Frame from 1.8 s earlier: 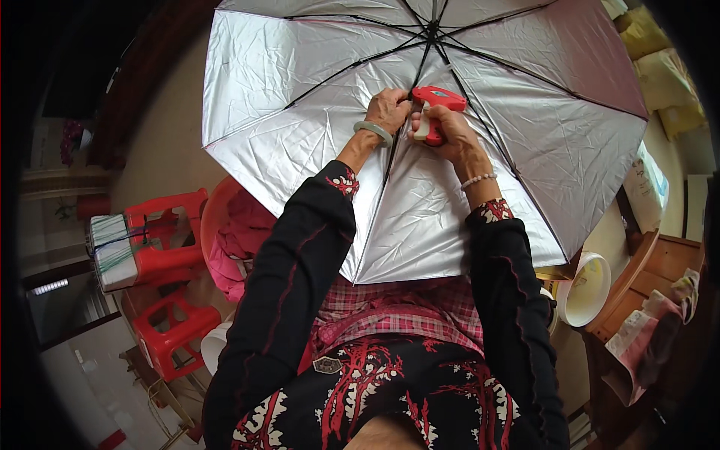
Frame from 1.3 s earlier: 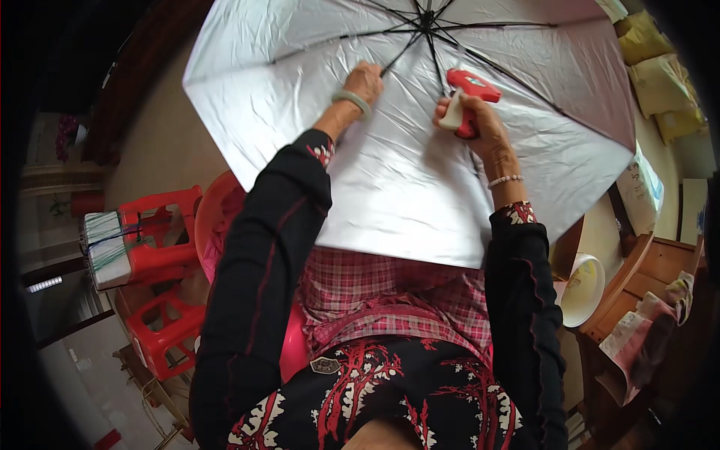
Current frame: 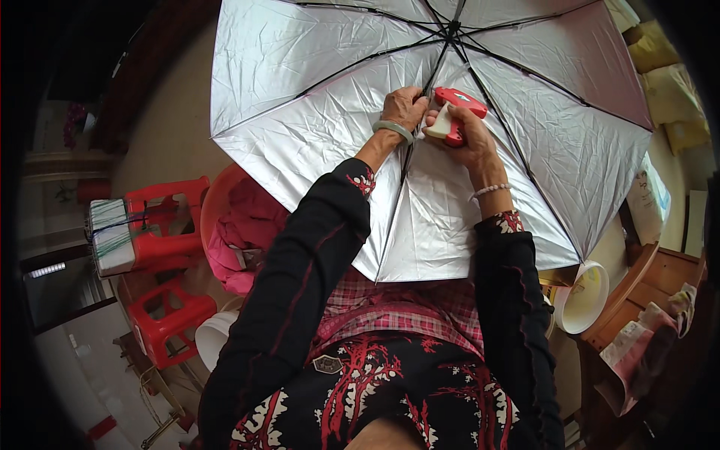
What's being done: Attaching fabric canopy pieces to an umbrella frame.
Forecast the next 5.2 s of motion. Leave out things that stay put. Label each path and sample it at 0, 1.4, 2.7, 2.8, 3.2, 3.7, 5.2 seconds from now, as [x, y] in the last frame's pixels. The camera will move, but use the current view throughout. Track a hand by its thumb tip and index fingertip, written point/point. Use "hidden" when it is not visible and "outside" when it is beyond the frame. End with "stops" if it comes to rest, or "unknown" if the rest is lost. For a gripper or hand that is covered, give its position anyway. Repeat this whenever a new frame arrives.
red tagging gun: [457, 111] [467, 106] [459, 102] [460, 102] [472, 100] [450, 107] [452, 104]
left hand: [424, 97]/[421, 91] [421, 88]/[406, 78] [431, 103]/[427, 104] [430, 104]/[426, 105] [389, 68]/[379, 65] [421, 100]/[419, 101] [427, 104]/[421, 99]
right hand: [450, 108]/[438, 107] [453, 107]/[448, 106] [450, 108]/[441, 108] [452, 109]/[443, 109] [462, 101]/[455, 100] [439, 107]/[432, 106] [438, 104]/[435, 103]

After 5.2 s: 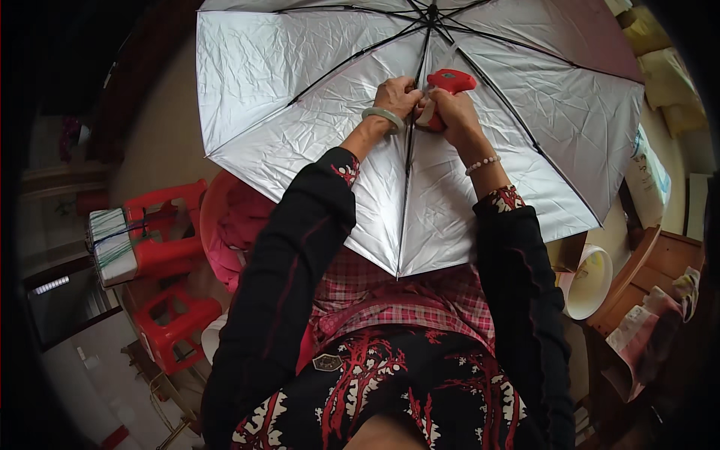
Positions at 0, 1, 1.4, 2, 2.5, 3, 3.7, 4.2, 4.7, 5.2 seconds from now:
red tagging gun: [446, 91] [449, 97] [452, 90] [456, 91] [451, 93] [447, 89] [465, 89] [449, 92] [455, 96] [451, 89]
left hand: [420, 92]/[414, 88] [421, 92]/[416, 84] [423, 94]/[420, 90] [407, 78]/[402, 73] [418, 89]/[416, 90] [419, 89]/[416, 89] [396, 60]/[386, 59] [425, 89]/[425, 92] stops
right hand: [431, 92]/[428, 91] [444, 95]/[432, 93] [441, 98]/[433, 98] [445, 95]/[439, 95] [445, 92]/[433, 92] [437, 92]/[428, 93] [455, 91]/[448, 90] [439, 93]/[431, 94] [453, 95]/[440, 92] [442, 92]/[435, 95]

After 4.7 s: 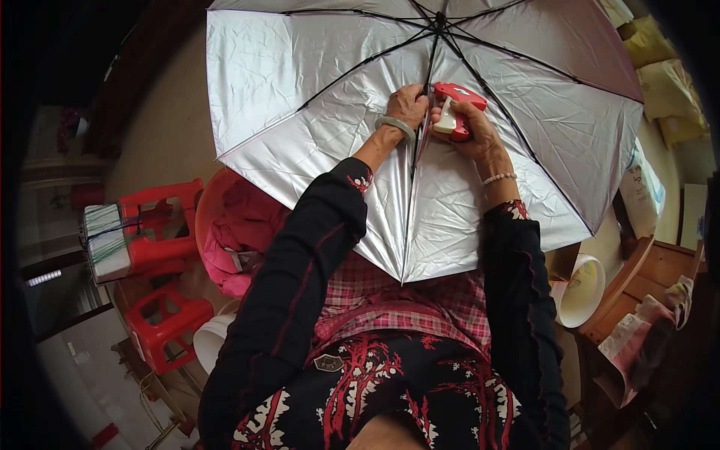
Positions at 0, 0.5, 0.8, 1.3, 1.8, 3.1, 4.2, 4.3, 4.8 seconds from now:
pink umbrella with silver lining: [428, 115] [425, 117] [428, 116] [441, 152] [441, 152] [441, 152] [427, 56] [419, 41] hidden
red tagging gun: [456, 106] [452, 98] [455, 99] [514, 83] [585, 137] hidden hidden hidden [527, 205]
left hand: [425, 97]/[423, 100] [423, 99]/[423, 100] [426, 97]/[425, 97] [468, 93]/[494, 119] [188, 360]/[202, 367] [478, 327]/[510, 299] [434, 284]/[432, 280] [435, 275]/[436, 272] [298, 9]/[342, 9]
right hand: [454, 104]/[440, 101] [442, 101]/[435, 103] [448, 102]/[439, 102] [508, 83]/[496, 81] [573, 129]/[556, 111] [539, 228]/[554, 219] outside outside unknown

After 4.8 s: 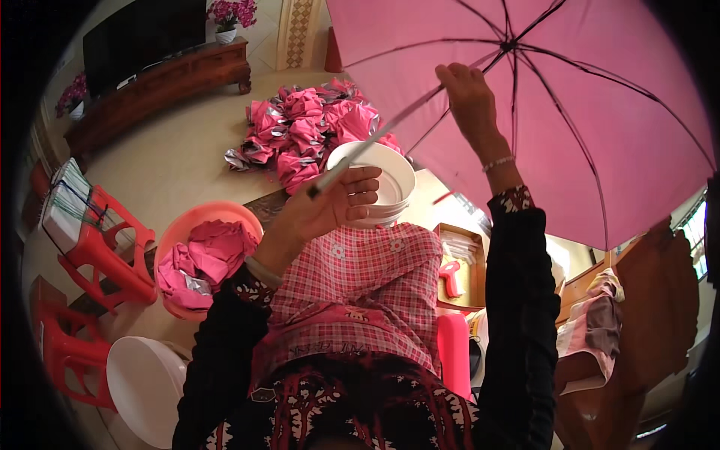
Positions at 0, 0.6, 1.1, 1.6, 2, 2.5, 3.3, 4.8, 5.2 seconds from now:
pink umbrella with silver lining: [523, 96] [550, 211] [513, 247] [444, 148] [392, 165] [367, 206] [365, 271] hidden hidden
left hand: [351, 162]/[373, 170] [360, 256]/[370, 243] [364, 272]/[378, 270] [390, 207]/[379, 205] [284, 141]/[272, 120] [359, 206]/[361, 188] [365, 268]/[373, 251] [183, 250]/[188, 249] [208, 262]/[206, 257]
right hand: [456, 83]/[442, 70] [552, 79]/[538, 82] [561, 79]/[544, 82] [431, 110]/[420, 119] [382, 204]/[373, 214] [454, 205]/[445, 195] [362, 217]/[357, 217] [368, 242]/[366, 242] [368, 245]/[367, 242]

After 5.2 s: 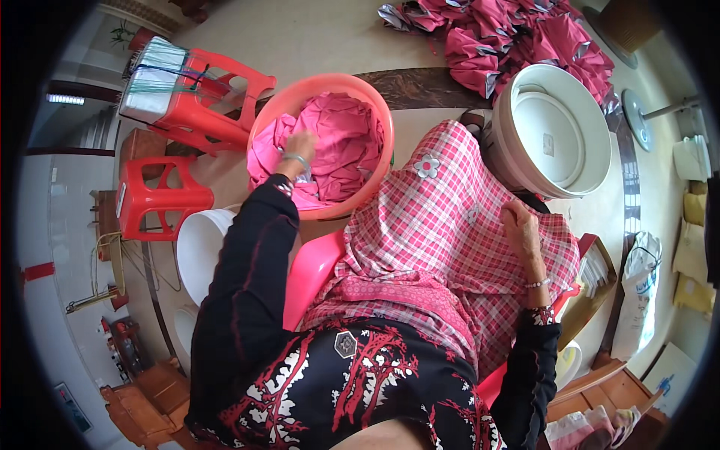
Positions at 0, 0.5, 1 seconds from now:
crumpled pink umbrella canopy: [332, 144] [309, 51] [499, 72]
left hand: [313, 144]/[312, 137] outside outside
right hand: [508, 211]/[507, 207] [455, 192]/[452, 187] [501, 146]/[497, 133]

